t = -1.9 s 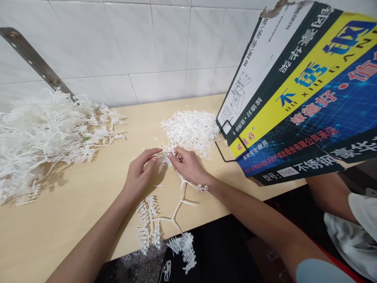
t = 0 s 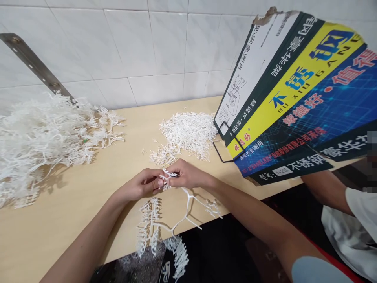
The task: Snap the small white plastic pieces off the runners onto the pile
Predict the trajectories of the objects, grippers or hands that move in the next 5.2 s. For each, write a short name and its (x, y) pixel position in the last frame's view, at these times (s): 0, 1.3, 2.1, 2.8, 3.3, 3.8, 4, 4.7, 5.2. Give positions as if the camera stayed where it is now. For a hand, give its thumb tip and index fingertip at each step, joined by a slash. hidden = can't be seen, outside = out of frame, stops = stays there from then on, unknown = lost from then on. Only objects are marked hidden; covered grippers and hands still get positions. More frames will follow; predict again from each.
white branched plastic runner: (176, 214) (174, 213) (171, 210) (173, 204) (181, 194) (128, 167) (107, 156) (131, 172) (125, 176)
left hand: (165, 182)/(164, 189) (161, 169)/(159, 176) (161, 163)/(161, 169) (162, 170)/(160, 179) (184, 196)/(181, 205) unknown
right hand: (167, 183)/(175, 183) (165, 173)/(172, 176) (166, 166)/(171, 170) (172, 151)/(175, 160) (183, 142)/(170, 139) (148, 195)/(134, 182) (147, 170)/(140, 157) (166, 156)/(163, 156) (162, 158)/(162, 164)

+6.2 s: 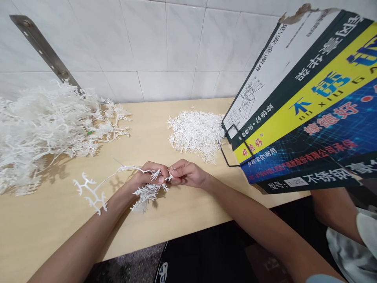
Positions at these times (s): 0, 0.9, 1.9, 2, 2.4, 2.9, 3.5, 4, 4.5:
white branched plastic runner: (131, 178) (136, 182) (131, 181) (133, 181) (136, 181) (133, 181) (127, 177) (135, 185) (139, 189)
left hand: (166, 181)/(163, 183) (169, 164)/(167, 164) (171, 163)/(168, 164) (172, 166)/(169, 165) (170, 164)/(167, 166) (169, 165)/(165, 171) (167, 163)/(163, 168) (165, 162)/(164, 164) (167, 166)/(167, 171)
right hand: (172, 174)/(179, 181) (166, 162)/(168, 165) (169, 158)/(171, 160) (171, 157)/(171, 157) (166, 160)/(168, 164) (170, 161)/(174, 167) (171, 154)/(174, 162) (165, 163)/(166, 161) (171, 165)/(174, 171)

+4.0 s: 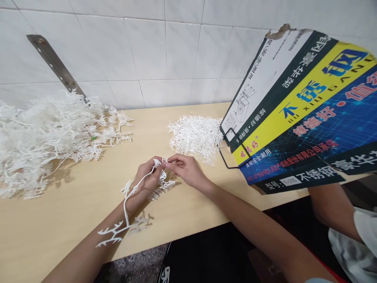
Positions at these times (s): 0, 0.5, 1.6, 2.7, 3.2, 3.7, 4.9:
white branched plastic runner: (138, 187) (142, 191) (139, 184) (140, 184) (137, 184) (136, 183) (134, 180)
left hand: (166, 164)/(166, 167) (169, 168)/(168, 173) (167, 164)/(165, 165) (170, 166)/(165, 170) (168, 164)/(164, 167) (169, 172)/(166, 173) unknown
right hand: (166, 166)/(167, 163) (172, 168)/(175, 173) (177, 159)/(170, 152) (172, 164)/(173, 171) (170, 162)/(166, 160) (171, 167)/(174, 174) (173, 164)/(163, 157)

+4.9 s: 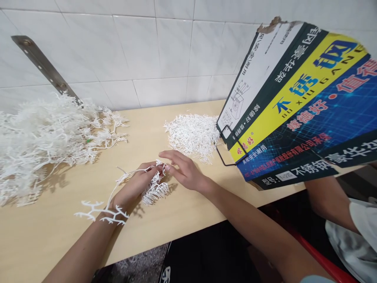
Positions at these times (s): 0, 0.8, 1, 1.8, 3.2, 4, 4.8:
right hand: (169, 164)/(159, 157) (169, 162)/(170, 166) (164, 168)/(163, 161) (166, 176)/(171, 182) (165, 168)/(167, 171) (166, 165)/(167, 171) (169, 160)/(172, 167)

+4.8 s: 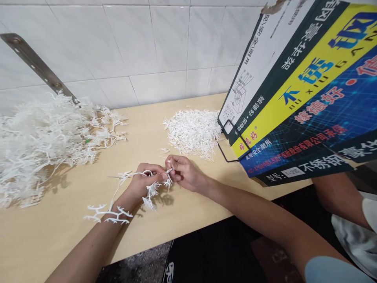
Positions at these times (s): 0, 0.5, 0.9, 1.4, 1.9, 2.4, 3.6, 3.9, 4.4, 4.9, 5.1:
white branched plastic runner: (131, 182) (129, 181) (130, 188) (129, 184) (130, 187) (130, 187) (124, 186) (120, 185) (121, 182) (125, 178) (123, 179)
left hand: (167, 177)/(163, 181) (164, 171)/(163, 176) (168, 190)/(162, 195) (168, 169)/(167, 173) (165, 173)/(162, 182) (162, 176)/(161, 181) (156, 161)/(155, 168) (153, 160)/(152, 166) (139, 154)/(147, 157) (147, 158)/(145, 148) (140, 152)/(142, 148)
right hand: (168, 159)/(171, 166) (164, 167)/(166, 173) (170, 185)/(177, 188) (171, 155)/(169, 158) (168, 171)/(170, 176) (179, 157)/(182, 165) (179, 147)/(173, 147) (207, 161)/(196, 154) (165, 186)/(158, 166) (164, 145)/(158, 145) (158, 147)/(154, 151)

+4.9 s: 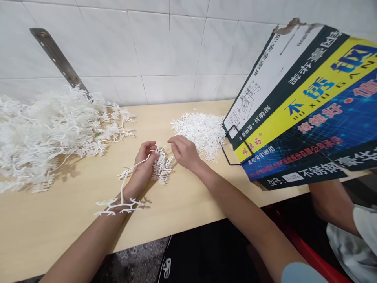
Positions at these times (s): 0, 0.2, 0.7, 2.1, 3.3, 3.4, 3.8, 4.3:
white branched plastic runner: (135, 171) (134, 172) (138, 166) (148, 143) (154, 145) stops
left hand: (158, 154)/(155, 145) (152, 148)/(152, 145) (158, 153)/(155, 144) (154, 146)/(158, 151) (171, 162)/(170, 162) (174, 165)/(171, 166) (171, 159)/(167, 156) (172, 160)/(168, 164)
right hand: (173, 143)/(168, 143) (168, 145)/(164, 148) (170, 143)/(171, 146) (168, 160)/(163, 157) (171, 157)/(173, 162) (174, 156)/(178, 161) (178, 150)/(176, 144) (172, 154)/(171, 158)

